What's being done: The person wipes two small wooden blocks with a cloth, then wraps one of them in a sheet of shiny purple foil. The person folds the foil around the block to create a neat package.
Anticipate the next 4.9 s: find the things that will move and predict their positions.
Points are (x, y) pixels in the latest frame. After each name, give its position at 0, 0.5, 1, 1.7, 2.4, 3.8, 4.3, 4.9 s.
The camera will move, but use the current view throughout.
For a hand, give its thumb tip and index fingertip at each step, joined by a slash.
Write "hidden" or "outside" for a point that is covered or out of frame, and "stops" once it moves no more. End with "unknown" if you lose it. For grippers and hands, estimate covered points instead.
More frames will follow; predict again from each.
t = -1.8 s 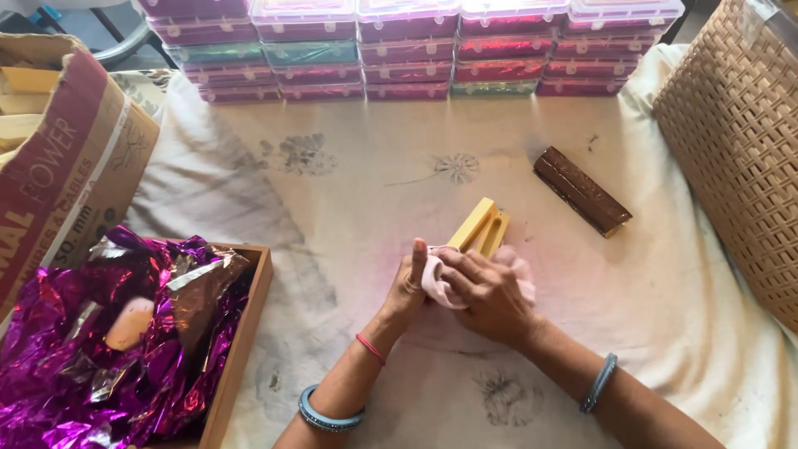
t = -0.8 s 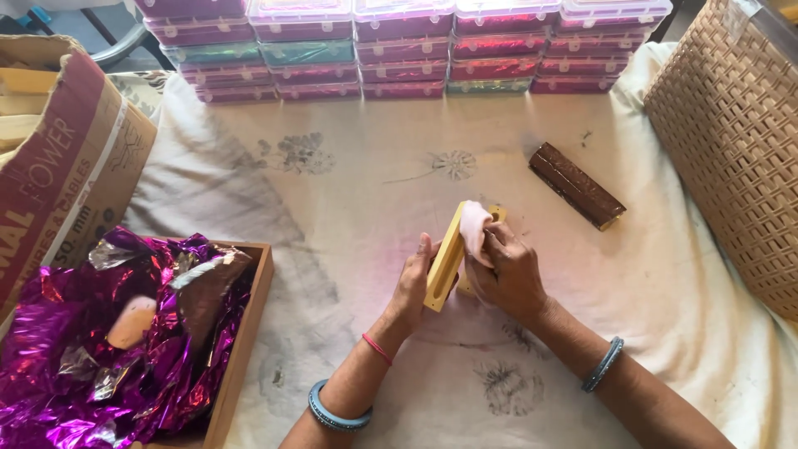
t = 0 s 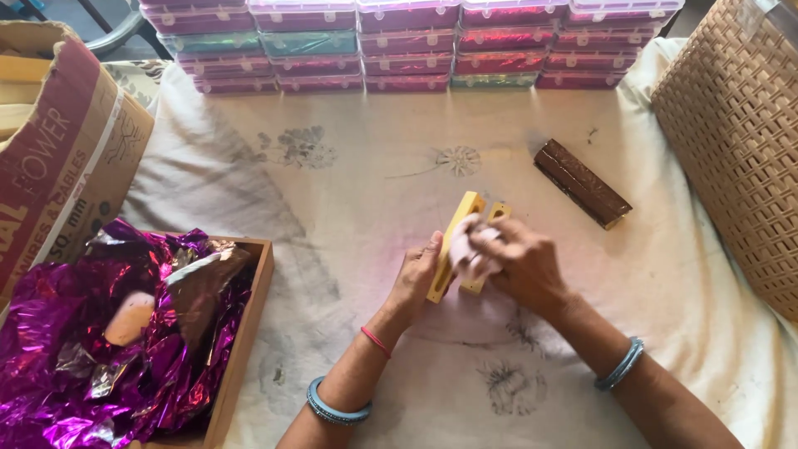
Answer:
yellow grooved wooden block: (451, 247) (444, 234) (457, 233) (466, 268) (468, 273) (415, 251) (405, 250) (393, 249)
pale pink cloth: (474, 247) (463, 293) (456, 306) (479, 254) (508, 235) (454, 323) (530, 237) (522, 242)
left hand: (435, 236)/(460, 255) (424, 234)/(444, 252) (433, 244)/(448, 257) (440, 244)/(472, 257) (467, 263)/(485, 272) (399, 221)/(417, 228) (446, 243)/(427, 205) (463, 284)/(450, 261)
right hand: (471, 257)/(469, 239) (451, 312)/(437, 287) (433, 317)/(441, 291) (468, 263)/(476, 249) (491, 243)/(495, 234) (436, 329)/(438, 314) (537, 227)/(540, 203) (527, 251)/(516, 231)

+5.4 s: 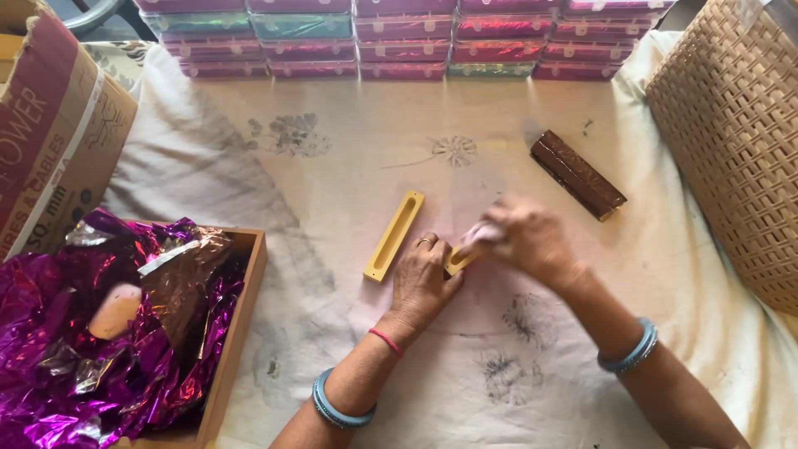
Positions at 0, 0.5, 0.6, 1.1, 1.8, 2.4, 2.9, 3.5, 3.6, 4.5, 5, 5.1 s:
yellow grooved wooden block: (466, 252) (469, 250) (473, 246) (471, 248) (458, 223) (460, 227) (449, 216) (462, 219) stops
pale pink cloth: (485, 233) (492, 230) (501, 224) (494, 224) (486, 211) (486, 203) (465, 207) (509, 195) (489, 195) (453, 216) (488, 203) (473, 225)
left hand: (458, 272)/(446, 255) (457, 273)/(445, 256) (458, 274)/(445, 257) (460, 272)/(446, 255) (450, 258)/(443, 239) (449, 260)/(447, 243) (448, 259)/(438, 219) (434, 237)/(449, 240) (440, 241)/(451, 244) (449, 242)/(451, 260) (447, 239)/(453, 244) (447, 239)/(453, 244)
right hand: (479, 243)/(488, 228) (482, 242)/(486, 224) (489, 233)/(497, 216) (479, 235)/(494, 220) (499, 228)/(487, 197) (486, 211)/(472, 198) (469, 223)/(456, 206) (500, 202)/(499, 184) (487, 210)/(480, 192) (452, 238)/(446, 217) (482, 227)/(478, 209) (470, 240)/(466, 226)

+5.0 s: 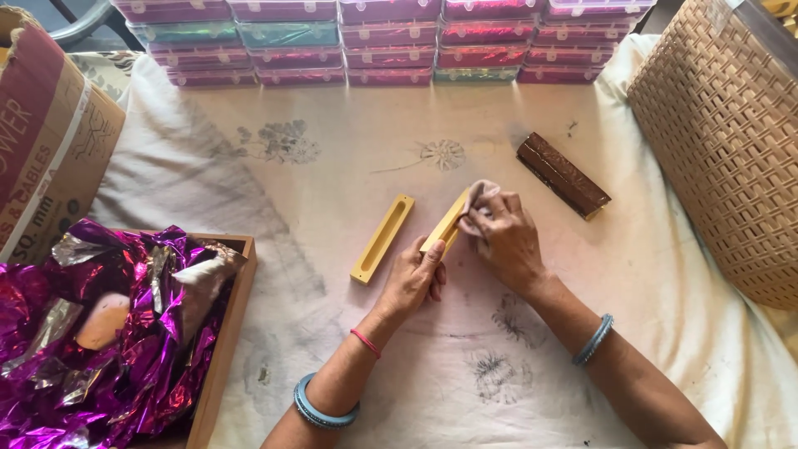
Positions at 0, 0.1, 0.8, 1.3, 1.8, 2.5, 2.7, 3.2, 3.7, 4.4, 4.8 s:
yellow grooved wooden block: (449, 222) (449, 222) (454, 211) (446, 222) (451, 222) (463, 244) (458, 243) (456, 240) (452, 236) (471, 251) (480, 229)
pale pink cloth: (479, 206) (465, 227) (463, 230) (494, 197) (472, 218) (501, 197) (490, 199) (483, 199) (439, 225) (603, 298) (603, 298)
left hand: (439, 242)/(446, 247) (439, 242)/(446, 247) (440, 260)/(425, 240) (425, 247)/(425, 233) (432, 255)/(432, 234) (452, 270)/(436, 237) (452, 271)/(434, 246) (442, 266)/(425, 224) (421, 237)/(433, 254) (427, 240)/(436, 240) (397, 255)/(361, 228)
right hand: (474, 230)/(470, 212) (463, 243)/(458, 229) (462, 250)/(451, 238) (506, 216)/(494, 198) (461, 236)/(460, 220) (502, 210)/(492, 190) (487, 220)/(477, 199) (480, 219)/(466, 207) (444, 255)/(434, 232) (518, 270)/(507, 217) (492, 244)/(495, 218)

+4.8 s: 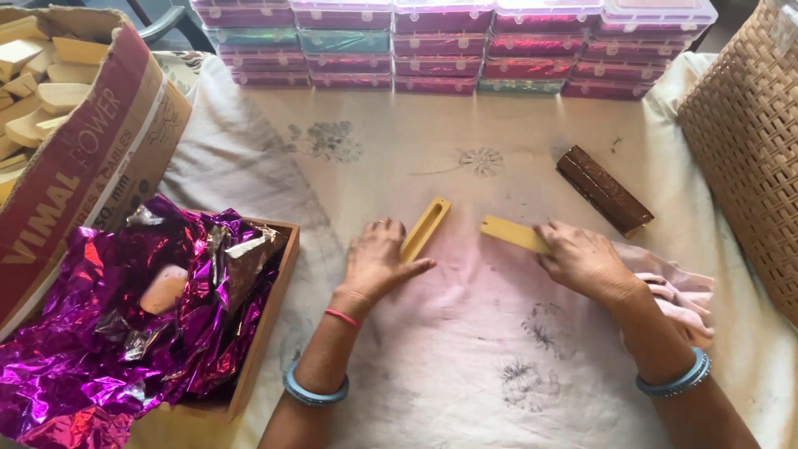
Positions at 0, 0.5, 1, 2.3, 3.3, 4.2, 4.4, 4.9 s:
yellow grooved wooden block: (421, 233) (457, 242) (435, 207) (550, 212) hidden hidden hidden hidden
yellow grooved wooden block: (520, 236) (515, 207) (524, 192) (553, 198) (543, 207) stops
purple and silver foil sheet: hidden hidden hidden hidden hidden (80, 356) (80, 346) (139, 288)
left hand: (435, 254)/(402, 226) (448, 247)/(434, 214) (459, 237)/(457, 192) (433, 273)/(423, 240) outside (47, 311)/(63, 319) (9, 325)/(44, 325) (133, 332)/(85, 291)
right hand: (531, 251)/(536, 226) (524, 237)/(532, 214) (523, 223)/(534, 200) (549, 223)/(558, 205) (444, 243)/(444, 206) (107, 369)/(110, 322) (117, 320)/(126, 296) (162, 268)/(162, 271)

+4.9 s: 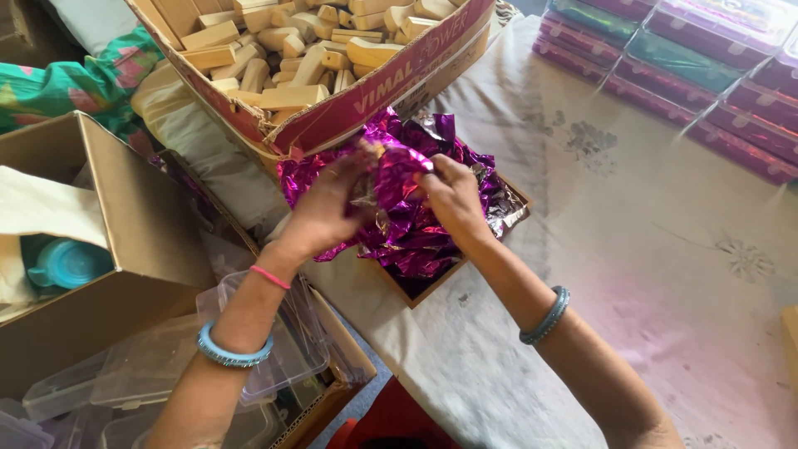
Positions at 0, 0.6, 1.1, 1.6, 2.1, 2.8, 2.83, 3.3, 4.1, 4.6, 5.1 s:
pale pink cloth: outside outside outside outside outside outside outside outside (707, 282) (657, 241) (655, 248)
purple and silver foil sheet: (394, 181) (438, 178) (610, 276) (642, 334) (650, 333) (644, 338) (644, 337) (644, 330) (635, 311) (636, 321) (627, 333)
left hand: (371, 209)/(365, 160) (379, 215)/(376, 178) (407, 211)/(393, 163) (668, 300)/(686, 292) (663, 377)/(672, 308) (633, 376)/(647, 316) (636, 378)/(649, 317) (642, 388)/(661, 322) (619, 369)/(609, 274) (629, 364)/(629, 264) (684, 245)/(660, 249)
right hand: (418, 176)/(414, 178) (545, 144)/(529, 128) (704, 314)/(687, 309) (703, 337)/(689, 332) (741, 344)/(773, 327) (682, 366)/(704, 333) (685, 373)/(706, 339) outside (663, 292)/(677, 272) (626, 272)/(629, 239) (608, 293)/(615, 265)

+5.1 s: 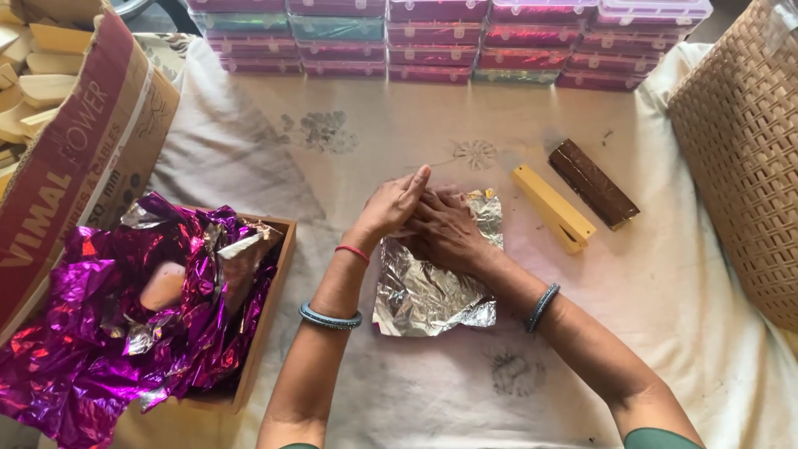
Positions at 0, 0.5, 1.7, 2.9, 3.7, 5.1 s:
yellow grooved wooden block: (550, 216) (550, 216) (550, 216) (550, 216) (550, 216) (513, 209)
yellow grooved wooden block: (554, 203) (554, 203) (554, 203) (554, 203) (554, 203) (519, 198)
pale pink cloth: (403, 190) (404, 197) hidden (473, 234) (754, 324) (754, 324)
purple and silver foil sheet: (438, 262) (445, 264) (449, 252) (442, 243) (451, 251) (447, 250)
left hand: (424, 171)/(421, 179) (457, 261)/(435, 203) (442, 196)/(443, 173) (461, 268)/(460, 213) (468, 273)/(460, 214) (465, 275)/(456, 215)
right hand: (406, 241)/(395, 217) (422, 231)/(408, 198) (416, 257)/(410, 230) (496, 255)/(477, 238) (636, 279)/(634, 251) (517, 224)/(528, 187)

